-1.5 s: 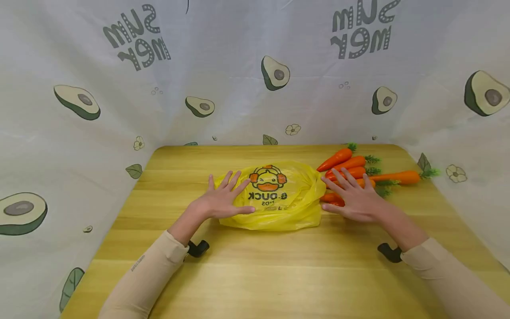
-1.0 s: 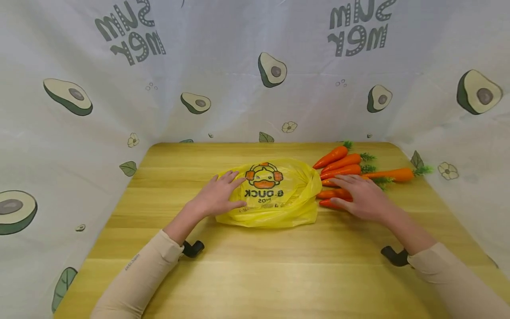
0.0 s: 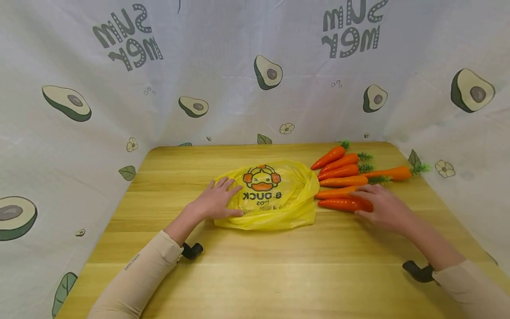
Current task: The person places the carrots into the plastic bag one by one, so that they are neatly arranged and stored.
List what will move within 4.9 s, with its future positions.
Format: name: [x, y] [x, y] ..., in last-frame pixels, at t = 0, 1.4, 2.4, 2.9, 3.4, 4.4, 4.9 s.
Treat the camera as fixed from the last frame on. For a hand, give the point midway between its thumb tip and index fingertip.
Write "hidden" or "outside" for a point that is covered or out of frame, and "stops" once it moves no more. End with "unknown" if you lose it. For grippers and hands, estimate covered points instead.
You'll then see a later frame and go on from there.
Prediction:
glossy red-orange carrot: [349, 205] [347, 209] [334, 195] [322, 188] [307, 181] [280, 176] [269, 178]
right hand: [363, 205] [365, 209] [353, 196] [338, 187] [324, 180] [295, 174] [287, 175]

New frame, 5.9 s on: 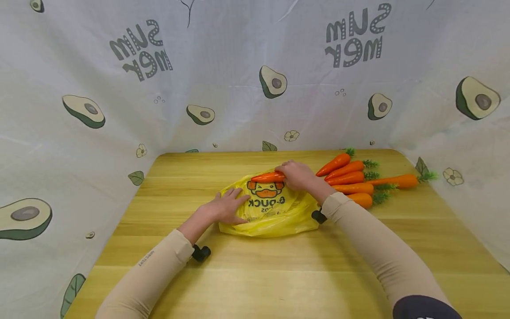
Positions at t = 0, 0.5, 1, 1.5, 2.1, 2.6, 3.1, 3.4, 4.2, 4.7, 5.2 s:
orange carrot: [358, 200] [358, 200] [358, 200] [358, 200] [358, 200] [358, 200] [358, 200] [358, 200] [358, 200] [352, 199] [344, 200]
right hand: [289, 175] [290, 176] [289, 176] [299, 179] [327, 184] [344, 193] [355, 199] [356, 200] [359, 202] stops

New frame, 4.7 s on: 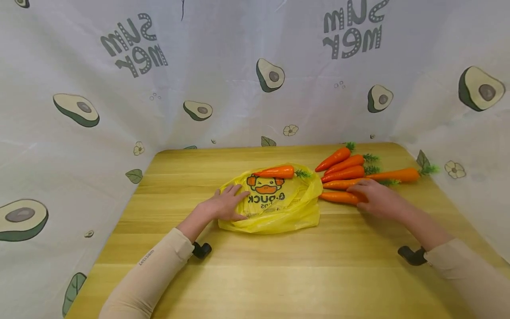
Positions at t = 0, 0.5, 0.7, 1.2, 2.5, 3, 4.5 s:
orange carrot: [347, 198] [343, 197] [341, 199] [339, 198] [327, 182] [310, 178] [282, 180]
right hand: [362, 199] [363, 199] [362, 199] [364, 198] [348, 183] [330, 180] [299, 180]

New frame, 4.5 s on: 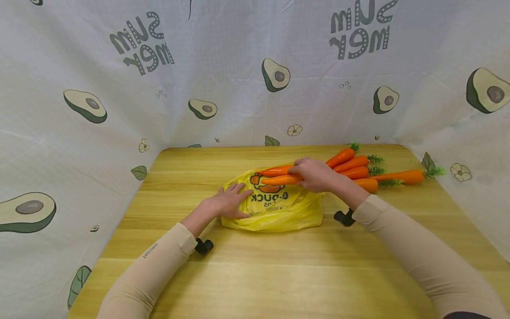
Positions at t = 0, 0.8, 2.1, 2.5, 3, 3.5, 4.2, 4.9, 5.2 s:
orange carrot: [286, 180] [277, 181] stops
right hand: [303, 180] [293, 181] stops

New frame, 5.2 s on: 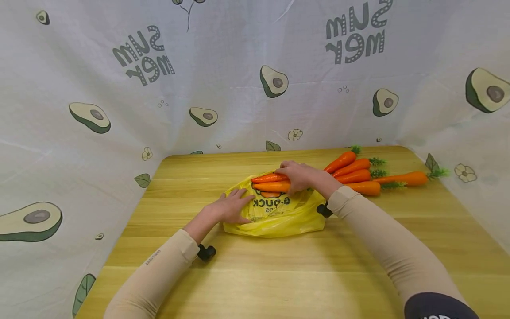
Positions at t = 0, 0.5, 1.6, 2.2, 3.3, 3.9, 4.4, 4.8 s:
right hand: [290, 184] [290, 184] [291, 181] [303, 180] [335, 183] [347, 185] [357, 187] [364, 190]

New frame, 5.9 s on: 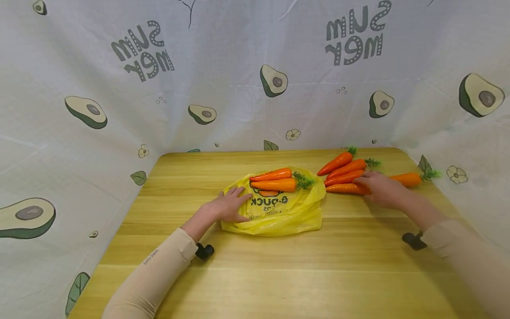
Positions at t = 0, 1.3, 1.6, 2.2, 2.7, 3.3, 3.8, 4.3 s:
orange carrot: [351, 189] [351, 189] [351, 185] [356, 179] [346, 180] [326, 179] [314, 181] [298, 183]
right hand: [370, 191] [371, 192] [373, 189] [374, 184] [355, 187] [336, 186] [322, 186] [308, 190]

